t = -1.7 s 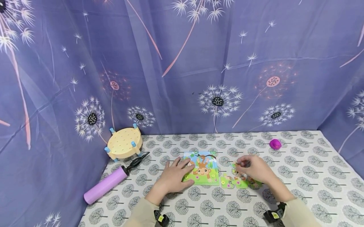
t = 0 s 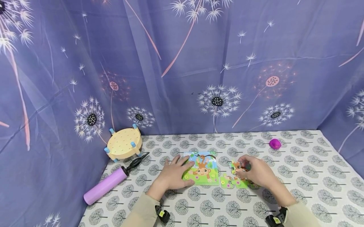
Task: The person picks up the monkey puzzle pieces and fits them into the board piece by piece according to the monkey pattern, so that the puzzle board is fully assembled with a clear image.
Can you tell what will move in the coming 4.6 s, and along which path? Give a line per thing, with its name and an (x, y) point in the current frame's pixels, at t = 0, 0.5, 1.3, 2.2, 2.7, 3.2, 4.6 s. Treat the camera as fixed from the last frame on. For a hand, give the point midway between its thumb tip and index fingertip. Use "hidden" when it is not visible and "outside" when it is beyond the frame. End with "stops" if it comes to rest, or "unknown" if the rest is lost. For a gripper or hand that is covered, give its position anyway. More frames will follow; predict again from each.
monkey face puzzle piece: (238, 168) (236, 168) (227, 166) (202, 166) stops
right hand: (239, 169) (240, 166) (230, 161) (208, 163) (204, 163) (204, 163) (216, 160)

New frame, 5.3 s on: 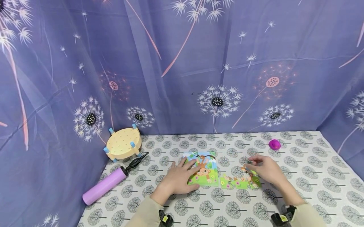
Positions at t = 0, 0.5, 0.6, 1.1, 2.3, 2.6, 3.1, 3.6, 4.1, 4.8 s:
blue and green tree puzzle piece: (248, 168) (249, 168) (249, 168) (248, 167) (240, 164) (230, 165) (213, 166) stops
right hand: (248, 163) (251, 169) (251, 169) (252, 169) (245, 160) (235, 161) (219, 162) (214, 163) stops

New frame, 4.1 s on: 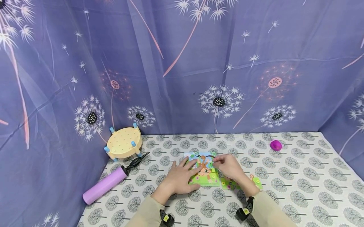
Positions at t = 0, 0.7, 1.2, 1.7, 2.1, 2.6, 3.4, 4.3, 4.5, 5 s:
green corner puzzle piece with flowers: (227, 183) (227, 183) (227, 183) (227, 182) (227, 182) (227, 182) (223, 180) (197, 176) (194, 175) (190, 176)
right hand: (214, 163) (215, 164) (219, 166) (228, 179) (230, 186) (230, 185) (228, 179) (204, 174) (201, 173) (196, 174)

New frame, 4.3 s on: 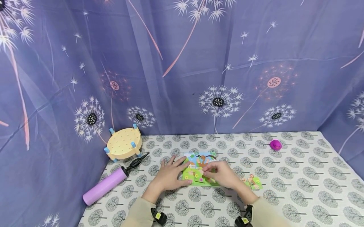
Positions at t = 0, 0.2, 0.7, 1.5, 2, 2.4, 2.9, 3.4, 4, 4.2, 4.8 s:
green corner puzzle piece with flowers: (197, 176) (194, 175) (190, 176) stops
right hand: (204, 174) (201, 174) (196, 174) (194, 174) (195, 175) (204, 173) (226, 172) (239, 175) (242, 177) stops

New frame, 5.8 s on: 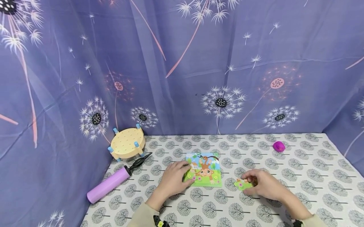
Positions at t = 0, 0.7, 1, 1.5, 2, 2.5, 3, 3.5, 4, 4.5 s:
green edge puzzle piece with pink flower: (243, 185) (243, 185) (243, 185) (242, 186) (234, 183) (218, 180) (205, 178) (201, 178) stops
right hand: (243, 186) (246, 186) (246, 187) (245, 185) (240, 179) (224, 176) (211, 174) (205, 173) stops

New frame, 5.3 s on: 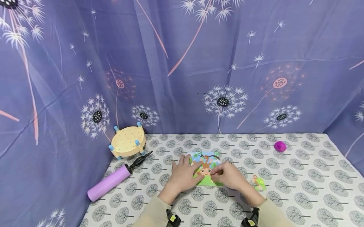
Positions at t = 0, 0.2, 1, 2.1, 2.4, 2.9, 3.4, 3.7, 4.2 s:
green corner puzzle piece with monkey hand: (259, 183) (259, 183) (258, 182) (259, 183) (259, 184) (253, 180) (229, 175) (219, 175) (214, 176)
right hand: (213, 178) (215, 177) (253, 179) (257, 185) (259, 183) (257, 178) (234, 173) (224, 173) (218, 174)

